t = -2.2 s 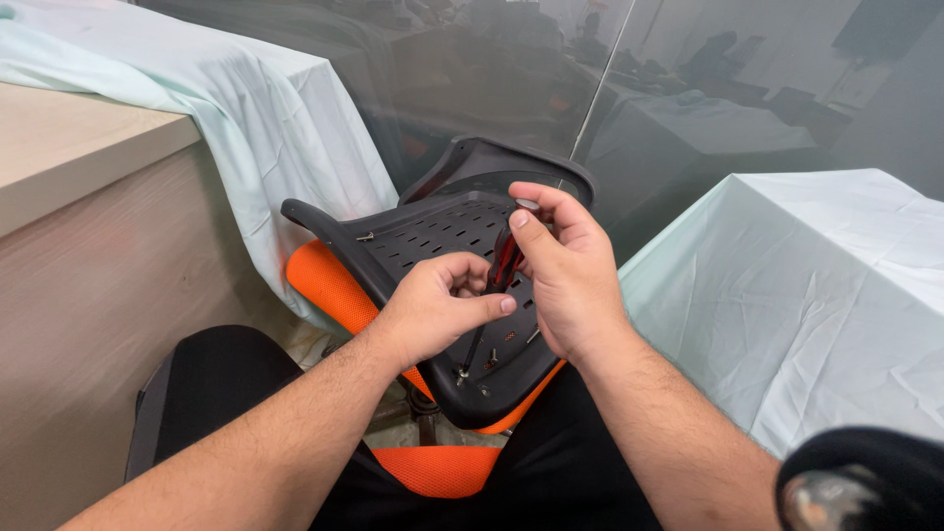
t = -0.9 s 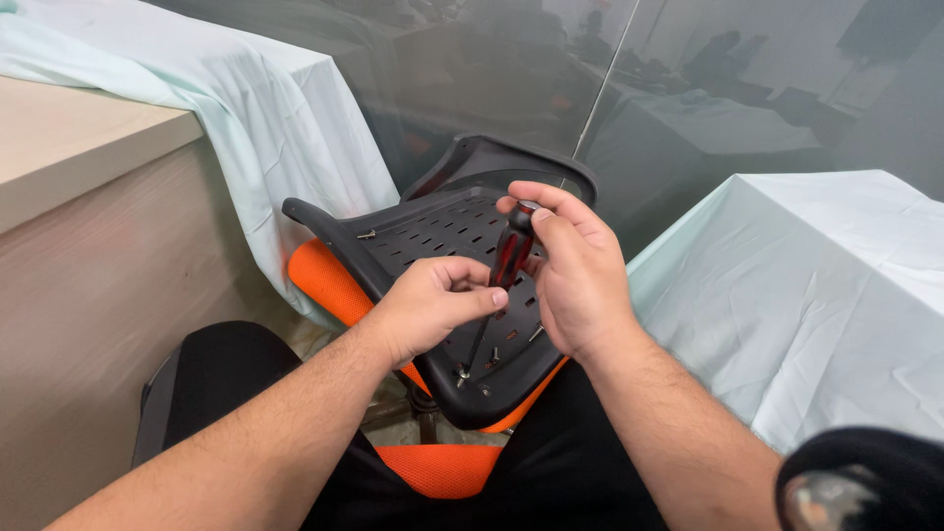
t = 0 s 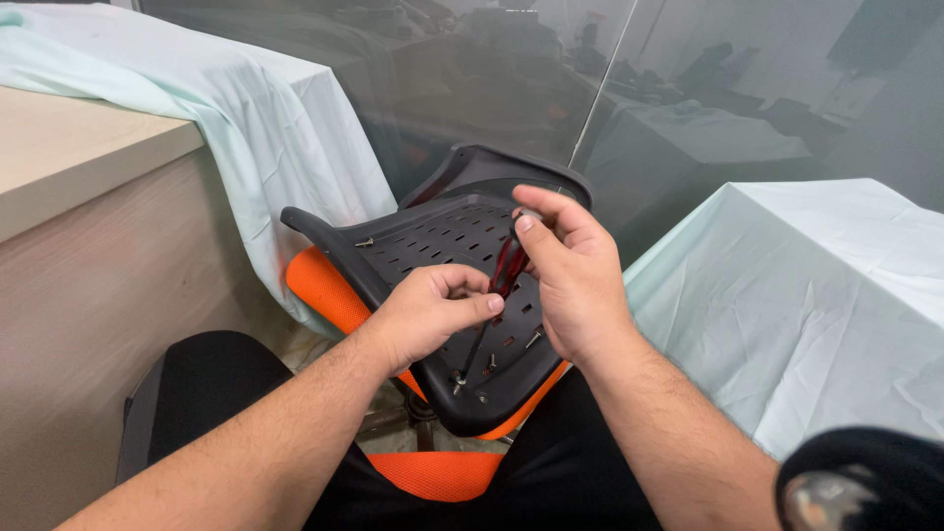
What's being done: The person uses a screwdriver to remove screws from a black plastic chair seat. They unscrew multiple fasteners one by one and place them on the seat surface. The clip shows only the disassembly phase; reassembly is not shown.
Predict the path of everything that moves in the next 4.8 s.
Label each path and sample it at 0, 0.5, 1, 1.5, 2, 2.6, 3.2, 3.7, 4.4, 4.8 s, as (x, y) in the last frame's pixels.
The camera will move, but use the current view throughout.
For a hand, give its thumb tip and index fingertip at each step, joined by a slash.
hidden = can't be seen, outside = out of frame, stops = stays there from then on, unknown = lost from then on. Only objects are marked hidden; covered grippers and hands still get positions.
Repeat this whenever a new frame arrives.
left hand: (495, 303)/(495, 303) (496, 301)/(505, 300) (504, 314)/(497, 303) (499, 314)/(498, 295) (504, 348)/(507, 333) (498, 306)/(506, 303) (493, 307)/(506, 302) (492, 307)/(496, 299) stops

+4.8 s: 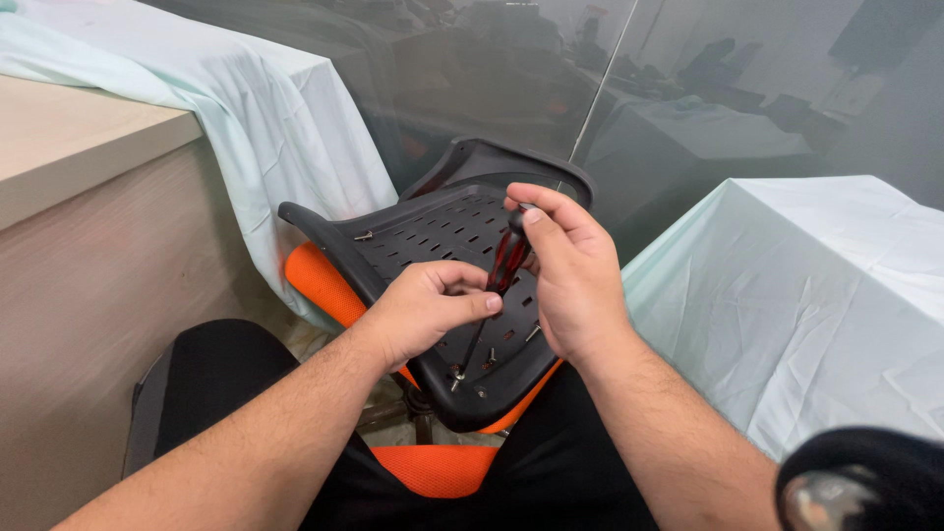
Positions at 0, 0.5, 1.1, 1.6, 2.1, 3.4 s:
left hand: (496, 301)/(500, 293) (501, 324)/(498, 299) (451, 377)/(459, 367) (459, 383)/(455, 372) (466, 384)/(466, 374) (471, 391)/(450, 363)
right hand: (535, 215)/(513, 196) (524, 216)/(515, 187) (545, 212)/(525, 187) stops

